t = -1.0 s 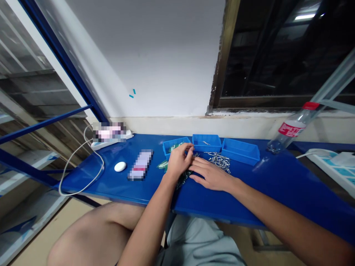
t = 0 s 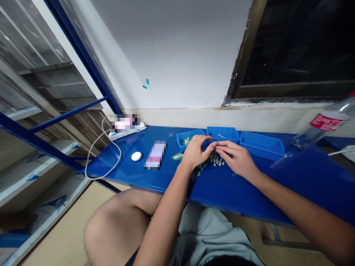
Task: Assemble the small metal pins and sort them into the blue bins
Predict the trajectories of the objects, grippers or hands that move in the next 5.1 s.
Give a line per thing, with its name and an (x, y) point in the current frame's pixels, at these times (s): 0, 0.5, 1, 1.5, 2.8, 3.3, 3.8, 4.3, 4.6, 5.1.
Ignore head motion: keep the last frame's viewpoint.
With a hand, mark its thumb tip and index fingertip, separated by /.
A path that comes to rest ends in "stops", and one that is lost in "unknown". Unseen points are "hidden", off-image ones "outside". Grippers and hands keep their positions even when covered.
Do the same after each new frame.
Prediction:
small green plastic bag: hidden (213, 145) (221, 143) (221, 141) (218, 141) (199, 136) (198, 139) hidden hidden hidden
left hand: (215, 144)/(215, 140) (218, 148)/(216, 141) (218, 147)/(214, 145) (223, 150)/(219, 144) (216, 145)/(217, 141) (196, 136)/(200, 131) (201, 138)/(202, 136) (209, 141)/(211, 140) (217, 152)/(221, 146) (216, 149)/(220, 149)
right hand: (219, 152)/(213, 149) (223, 146)/(224, 141) (220, 151)/(221, 142) (221, 147)/(223, 142) (221, 146)/(224, 137) (221, 146)/(220, 141) (213, 164)/(209, 162) (216, 157)/(212, 157) (221, 149)/(222, 148) (219, 150)/(220, 145)

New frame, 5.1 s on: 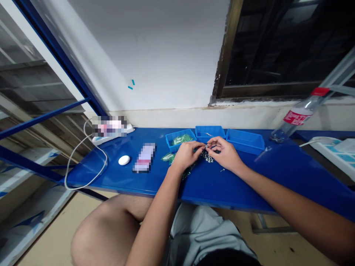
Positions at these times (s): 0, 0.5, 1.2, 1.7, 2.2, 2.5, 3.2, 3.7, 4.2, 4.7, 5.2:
left hand: (204, 149)/(208, 148) (207, 149)/(209, 149) (202, 149)/(205, 147) (207, 148)/(207, 149) (203, 149)/(206, 146) (203, 149)/(206, 146) (205, 148)/(205, 142) (213, 162)/(212, 151) (206, 159)/(210, 158) (205, 150)/(206, 149) (204, 152)/(206, 149)
right hand: (206, 149)/(207, 144) (206, 150)/(205, 148) (206, 149)/(207, 146) (208, 149)/(206, 146) (207, 147)/(206, 145) (206, 149)/(207, 145) (208, 147)/(207, 139) (227, 137)/(225, 135) (227, 137)/(229, 141) (210, 146)/(209, 146) (207, 150)/(208, 147)

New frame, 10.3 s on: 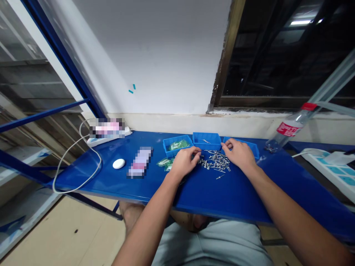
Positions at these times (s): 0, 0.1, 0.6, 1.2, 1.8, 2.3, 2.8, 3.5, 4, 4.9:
right hand: (223, 145)/(225, 148) (224, 144)/(226, 147) (203, 166)/(198, 162) (205, 159)/(202, 160) (205, 154)/(204, 154) (206, 156)/(204, 152) (207, 155)/(205, 152) (203, 154)/(203, 154) (206, 156)/(202, 154) (204, 157)/(204, 155)

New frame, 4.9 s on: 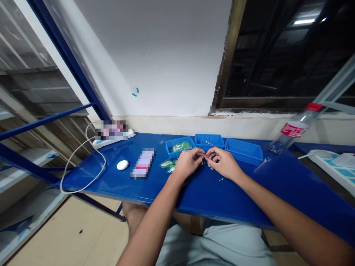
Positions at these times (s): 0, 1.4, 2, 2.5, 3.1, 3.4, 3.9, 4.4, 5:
small green plastic bag: hidden hidden hidden (196, 161) (204, 149) (209, 150) (209, 149) (199, 149) (203, 150)
left hand: (202, 159)/(206, 155) (202, 155)/(204, 154) (195, 149)/(197, 147) (198, 147)/(199, 148) (204, 153)/(201, 146) (205, 155)/(201, 145) (210, 156)/(207, 147) (205, 153)/(202, 144) (206, 154)/(201, 144)
right hand: (206, 159)/(206, 156) (220, 147)/(220, 149) (194, 177)/(188, 176) (202, 161)/(198, 160) (211, 147)/(211, 148) (206, 153)/(206, 149) (208, 151)/(210, 147) (207, 155)/(203, 152) (207, 151)/(208, 150)

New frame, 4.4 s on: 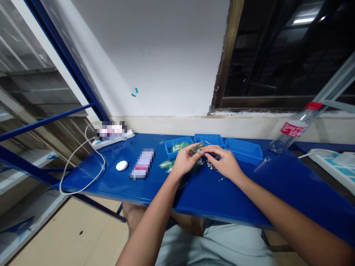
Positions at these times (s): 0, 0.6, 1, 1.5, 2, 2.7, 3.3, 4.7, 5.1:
small green plastic bag: (198, 149) (202, 150) (205, 149) (203, 148) (205, 150) (190, 143) (184, 146) hidden hidden
left hand: (205, 153)/(202, 143) (205, 154)/(200, 144) (204, 150)/(200, 149) (202, 150)/(200, 147) (204, 151)/(201, 151) (189, 145)/(189, 138) (180, 147)/(184, 144) (200, 152)/(199, 138) (203, 152)/(199, 138)
right hand: (207, 155)/(202, 152) (207, 151)/(207, 150) (209, 149)/(212, 146) (211, 147)/(213, 143) (207, 151)/(209, 146) (208, 151)/(209, 144) (196, 175)/(189, 172) (206, 151)/(203, 150) (205, 155)/(207, 150)

